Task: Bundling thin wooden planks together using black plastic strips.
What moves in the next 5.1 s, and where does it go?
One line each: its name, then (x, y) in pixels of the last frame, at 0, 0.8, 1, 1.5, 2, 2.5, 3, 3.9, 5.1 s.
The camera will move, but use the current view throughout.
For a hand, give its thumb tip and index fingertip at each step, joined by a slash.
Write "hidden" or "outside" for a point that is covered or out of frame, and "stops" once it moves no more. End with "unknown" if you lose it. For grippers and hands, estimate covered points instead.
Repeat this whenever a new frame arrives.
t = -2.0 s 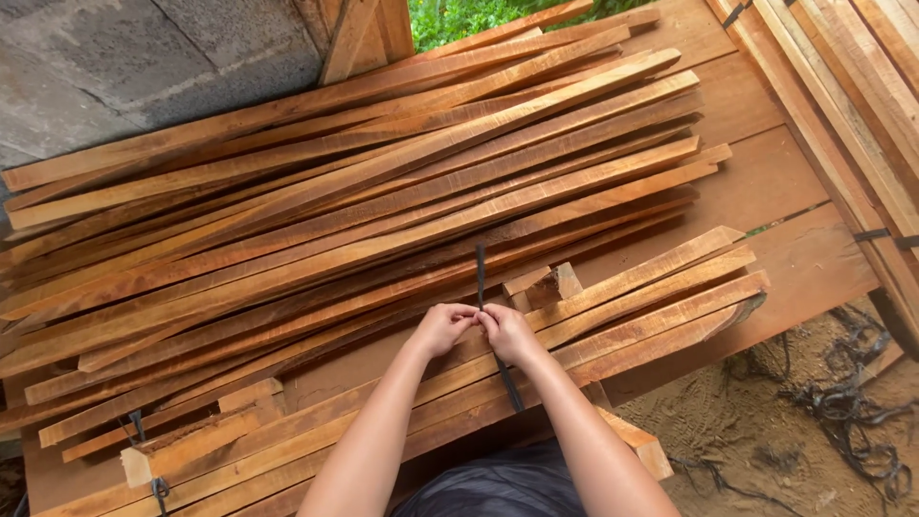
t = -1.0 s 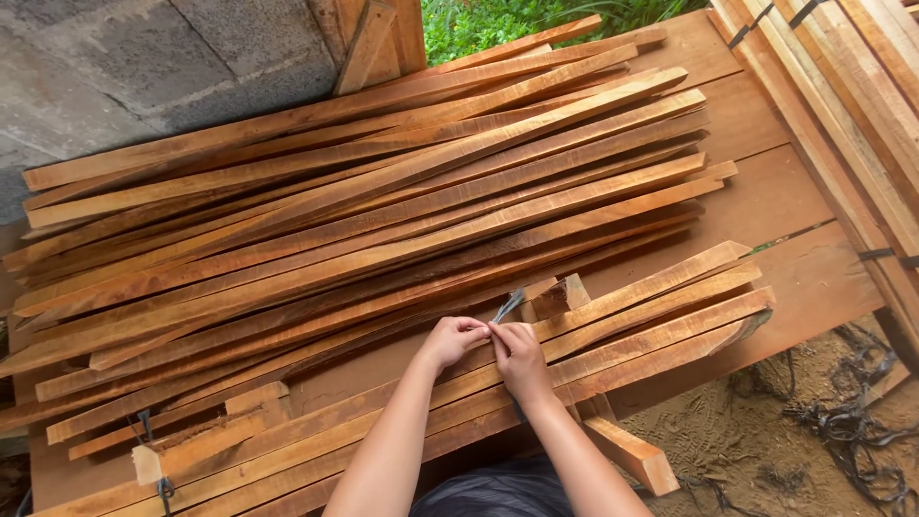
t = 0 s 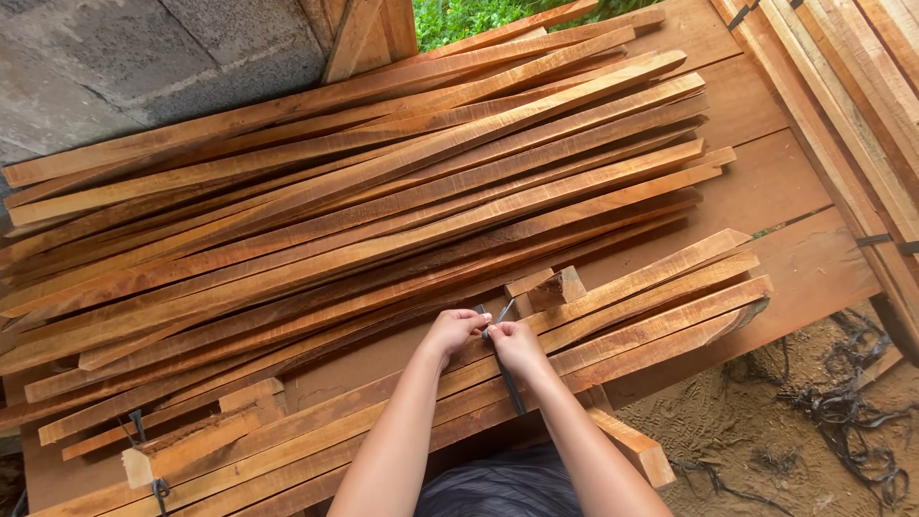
tied bundle of wooden planks: (431, 402) (431, 402) (431, 402) (431, 402) (431, 402) (431, 402) (395, 437) (399, 414) (390, 421)
black plastic strip: (491, 327) (481, 328) (489, 333) (485, 330) (489, 350) (493, 352) stops
left hand: (489, 316)/(488, 326) (479, 308)/(478, 315) (483, 308)/(479, 314) (476, 309)/(477, 314) (483, 332)/(481, 339) (482, 331)/(482, 337) (426, 436)/(370, 388) (412, 463)/(376, 395) (403, 442)/(403, 412)
right hand: (488, 329)/(486, 340) (487, 351)/(498, 358) (490, 357)/(502, 366) (476, 344)/(486, 332) (473, 310)/(479, 314) (471, 298)/(473, 302) (463, 418)/(479, 358) (458, 442)/(473, 362) (364, 377)/(398, 370)

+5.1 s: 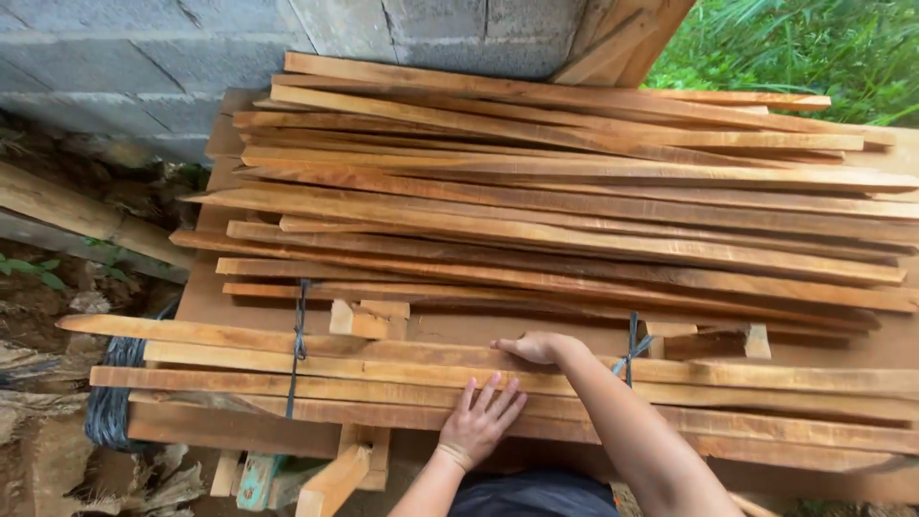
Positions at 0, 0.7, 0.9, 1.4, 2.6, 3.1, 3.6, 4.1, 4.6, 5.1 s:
tied bundle of wooden planks: (495, 391) (485, 408) (488, 407) (501, 433) (591, 473) (581, 461) (633, 471) (639, 460) (639, 458) (572, 483)
left hand: (504, 415)/(517, 388) (475, 424)/(468, 360) (480, 422)/(475, 351) (471, 457)/(474, 398) (582, 491)/(569, 428) (678, 427)/(649, 410) (763, 461)/(707, 440) (764, 448)/(711, 424) (760, 438)/(728, 418) (540, 486)/(525, 402)
right hand: (491, 341)/(510, 350) (496, 386)/(533, 372) (498, 416)/(535, 370) (514, 467)/(535, 411) (617, 468)/(652, 448) outside (759, 472)/(698, 448) (755, 467)/(702, 452) (729, 468)/(671, 471) outside/(615, 501)

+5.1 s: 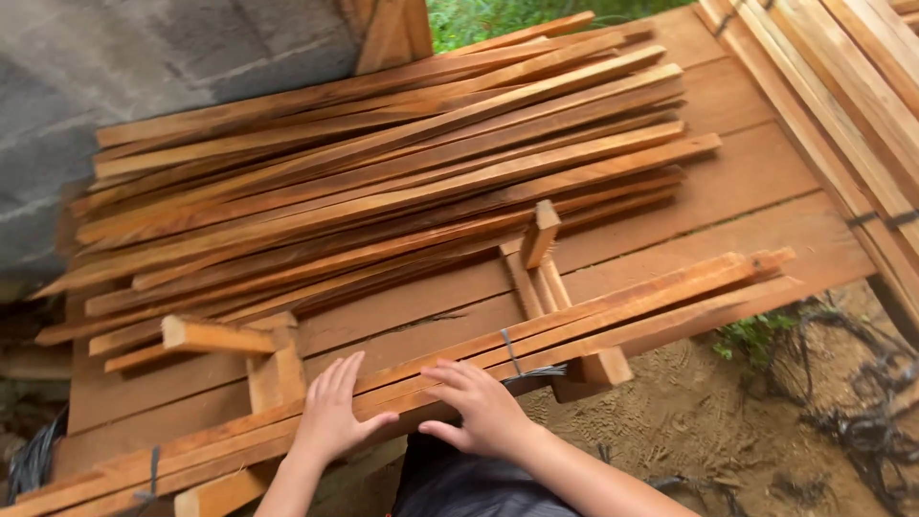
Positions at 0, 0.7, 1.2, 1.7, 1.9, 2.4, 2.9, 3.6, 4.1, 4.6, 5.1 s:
tied bundle of wooden planks: (402, 395) (345, 393) (298, 415) (262, 428) (251, 426) (256, 439) (253, 441) (298, 409) (336, 403) (358, 398) (362, 396)
left hand: (394, 417)/(359, 348) (324, 421)/(316, 370) (304, 427)/(276, 389) (98, 496)/(129, 494) (125, 471)/(179, 439) (136, 489)/(185, 449) (141, 498)/(194, 452) (269, 491)/(291, 481) (300, 402)/(342, 404) (296, 413)/(335, 408) (303, 407)/(340, 395)
right hand: (425, 430)/(429, 391) (377, 412)/(380, 361) (316, 405)/(341, 366) (147, 440)/(188, 417) (125, 433)/(165, 445) (147, 430)/(184, 449) (147, 437)/(190, 453) (300, 332)/(321, 323) (344, 365)/(379, 366) (325, 369)/(368, 372) (352, 374)/(391, 389)

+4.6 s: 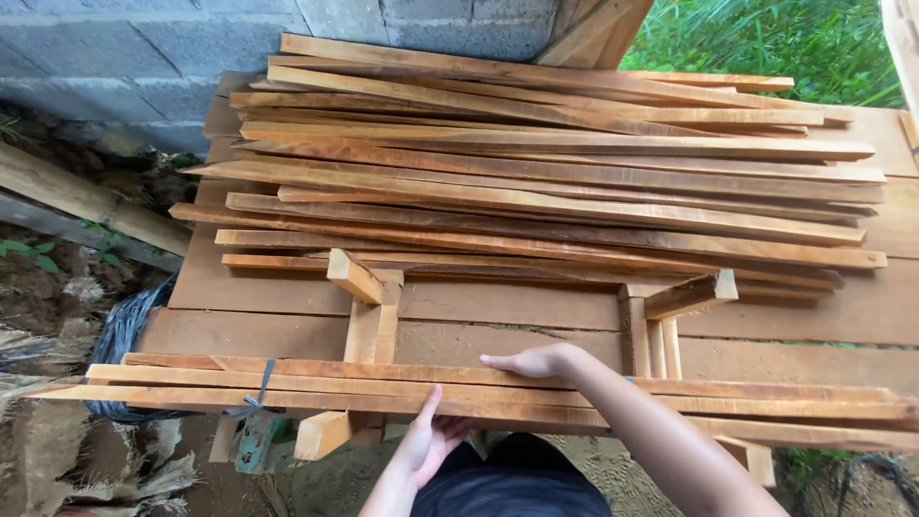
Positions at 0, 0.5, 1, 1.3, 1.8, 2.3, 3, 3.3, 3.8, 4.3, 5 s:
tied bundle of wooden planks: (495, 398) (487, 393) (482, 398) (489, 384) (487, 377) (511, 383) (530, 374) (541, 372) (543, 382) (553, 381) (561, 378)
left hand: (435, 389)/(458, 393) (443, 386)/(467, 383) (441, 390)/(465, 389) (442, 376)/(452, 387) (437, 380)/(448, 380) (508, 423)/(496, 418) (542, 391)/(528, 343) (551, 379)/(532, 339) (623, 364)/(586, 347) (627, 355)/(589, 345) (608, 368)/(589, 336)
right hand: (483, 360)/(502, 372) (479, 365)/(499, 390) (478, 363)/(488, 391) (478, 346)/(505, 362) (472, 348)/(514, 344) (528, 368)/(542, 336) (549, 382)/(576, 340) (581, 384)/(584, 369) (652, 399)/(624, 413) (670, 394)/(633, 398) (707, 415)/(659, 404)

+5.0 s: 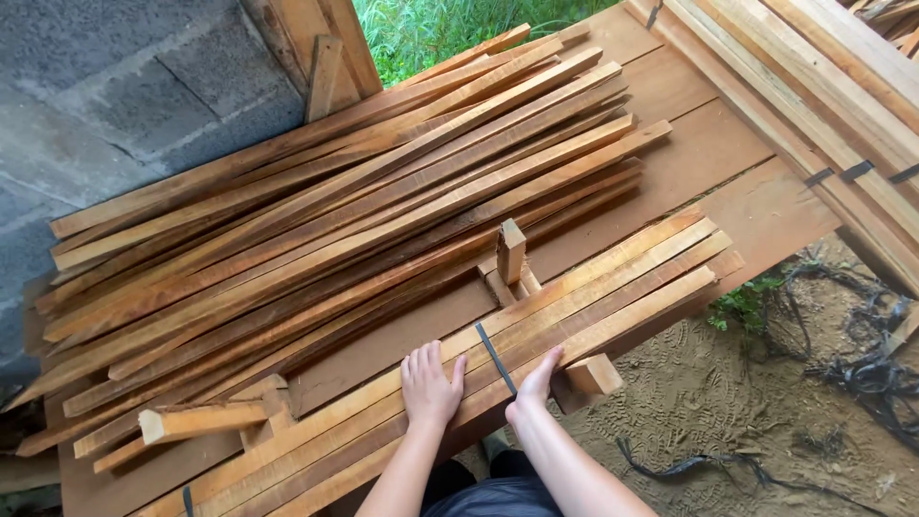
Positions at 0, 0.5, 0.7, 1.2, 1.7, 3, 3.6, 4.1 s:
tied bundle of wooden planks: (431, 395) (430, 391) (431, 395) (400, 418) (375, 426) (308, 447) (274, 475) (272, 484)
left hand: (463, 360)/(435, 342) (459, 358)/(431, 342) (459, 359)/(431, 342) (404, 427)/(373, 397) (380, 428)/(335, 402) outside outside outside
right hand: (560, 344)/(540, 352) (556, 348)/(526, 373) (559, 350)/(532, 366) (468, 417)/(472, 403) (358, 402)/(407, 371) (182, 514)/(187, 478) outside/(200, 491) outside/(181, 482)

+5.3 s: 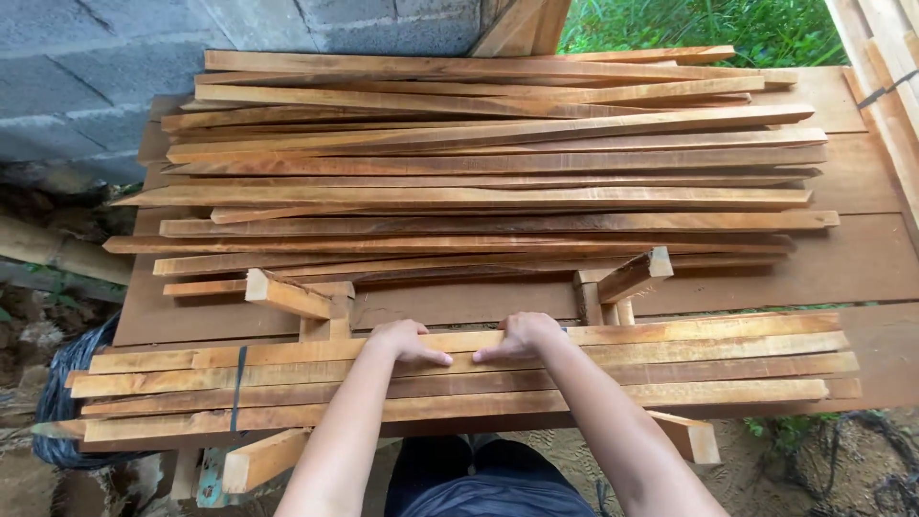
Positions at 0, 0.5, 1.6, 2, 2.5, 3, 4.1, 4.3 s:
tied bundle of wooden planks: (467, 376) (471, 367) (501, 406) (500, 416) (494, 424) (537, 401) (545, 419) (523, 423)
left hand: (449, 367)/(425, 339) (453, 372)/(420, 322) (464, 429)/(461, 380) (471, 437)/(467, 389) (596, 385)/(574, 378) (656, 366)/(621, 372) (616, 391)/(602, 358) (517, 429)/(504, 362)
right hand: (473, 362)/(507, 339) (480, 373)/(512, 325) (536, 435)/(542, 385) (541, 437)/(548, 393) (589, 482)/(596, 472) (664, 394)/(627, 386) (597, 482)/(572, 467) (525, 454)/(533, 391)

